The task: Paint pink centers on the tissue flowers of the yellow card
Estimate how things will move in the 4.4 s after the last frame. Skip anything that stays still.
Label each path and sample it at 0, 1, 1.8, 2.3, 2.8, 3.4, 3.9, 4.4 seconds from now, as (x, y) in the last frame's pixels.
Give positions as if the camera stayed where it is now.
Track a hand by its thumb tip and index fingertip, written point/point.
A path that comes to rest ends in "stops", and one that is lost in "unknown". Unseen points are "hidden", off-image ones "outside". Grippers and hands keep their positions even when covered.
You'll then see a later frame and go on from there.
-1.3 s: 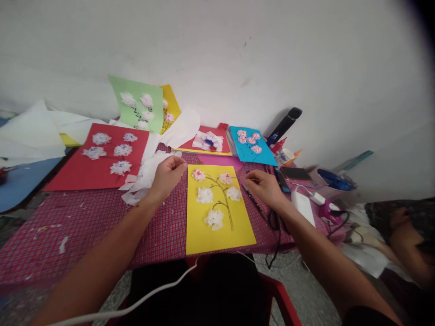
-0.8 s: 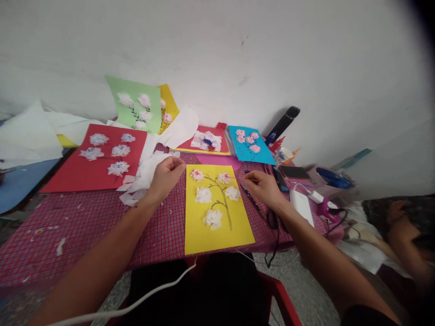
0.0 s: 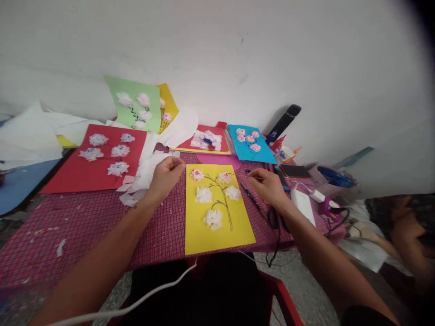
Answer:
thin paintbrush: (245, 175) (220, 145) (243, 172) (241, 178) (241, 177) (243, 178) (247, 173) (232, 147)
right hand: (249, 179)/(247, 180) (225, 148)/(222, 148) (250, 175)/(247, 175) (244, 180)/(242, 182) (246, 181)/(243, 183) (248, 182)/(244, 184) (253, 177)/(250, 177) (237, 150)/(235, 149)

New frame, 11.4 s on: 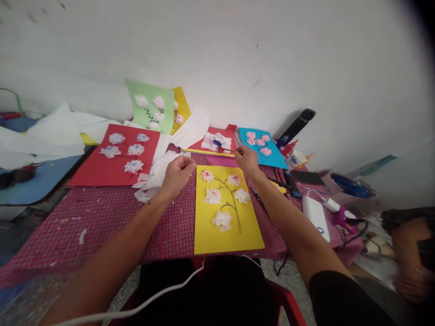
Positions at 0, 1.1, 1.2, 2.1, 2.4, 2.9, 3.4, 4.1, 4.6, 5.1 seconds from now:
thin paintbrush: (232, 149) (238, 152) (242, 145) (231, 197) (232, 201) (233, 192) (227, 191) (232, 190) stops
right hand: (237, 152)/(234, 152) (241, 148)/(245, 151) (246, 148)/(249, 151) (237, 201)/(238, 201) (239, 205)/(239, 205) (240, 197)/(240, 196) (234, 195)/(230, 196) (238, 193)/(235, 195) (236, 193)/(233, 194) (237, 191)/(236, 191)

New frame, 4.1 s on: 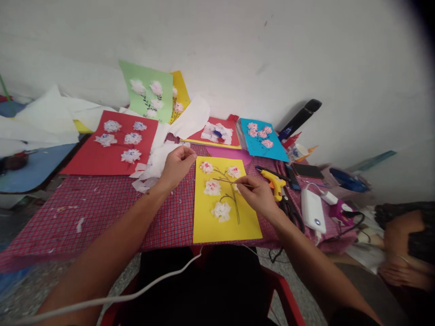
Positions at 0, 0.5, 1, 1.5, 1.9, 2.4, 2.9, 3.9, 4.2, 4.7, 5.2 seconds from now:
thin paintbrush: (232, 182) (230, 182) (232, 181) (240, 185) (240, 192) (241, 195) (240, 196) (238, 194) (238, 145) (234, 142) (236, 145)
right hand: (238, 185)/(235, 187) (236, 185)/(234, 185) (238, 183)/(236, 183) (246, 190)/(244, 190) (248, 198)/(245, 197) (249, 202)/(246, 201) (247, 202)/(245, 201) (247, 198)/(244, 198) (243, 147)/(239, 147) (239, 145)/(238, 144) (240, 145)/(244, 145)

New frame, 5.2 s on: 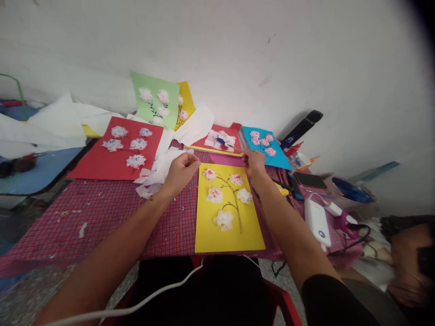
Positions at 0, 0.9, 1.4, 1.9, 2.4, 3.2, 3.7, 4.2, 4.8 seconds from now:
thin paintbrush: (239, 153) (228, 205) (228, 204) (231, 211) (227, 210) (244, 212) stops
right hand: (243, 152)/(247, 153) (236, 210)/(231, 210) (237, 211)/(232, 211) (241, 217)/(237, 217) (235, 216)/(230, 216) (252, 218)/(248, 218) stops

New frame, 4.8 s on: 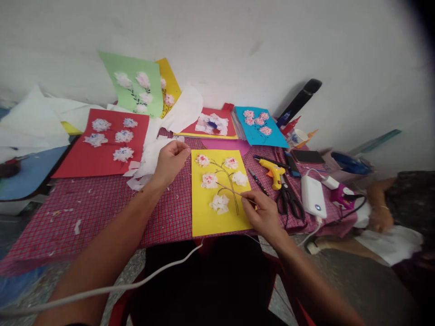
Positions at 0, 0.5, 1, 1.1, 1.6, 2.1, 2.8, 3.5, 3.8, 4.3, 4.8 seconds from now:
thin paintbrush: (237, 193) (237, 193) (239, 198) (238, 197) (231, 129) (230, 127) (241, 108) (264, 186) (261, 186) stops
right hand: (245, 198)/(240, 199) (246, 199)/(242, 198) (246, 203)/(241, 204) (247, 204)/(242, 205) (237, 132)/(233, 132) (237, 131)/(236, 129) (247, 113)/(251, 114) (273, 193)/(273, 191) (267, 193)/(264, 192) (267, 194)/(263, 193) (265, 195)/(260, 195)

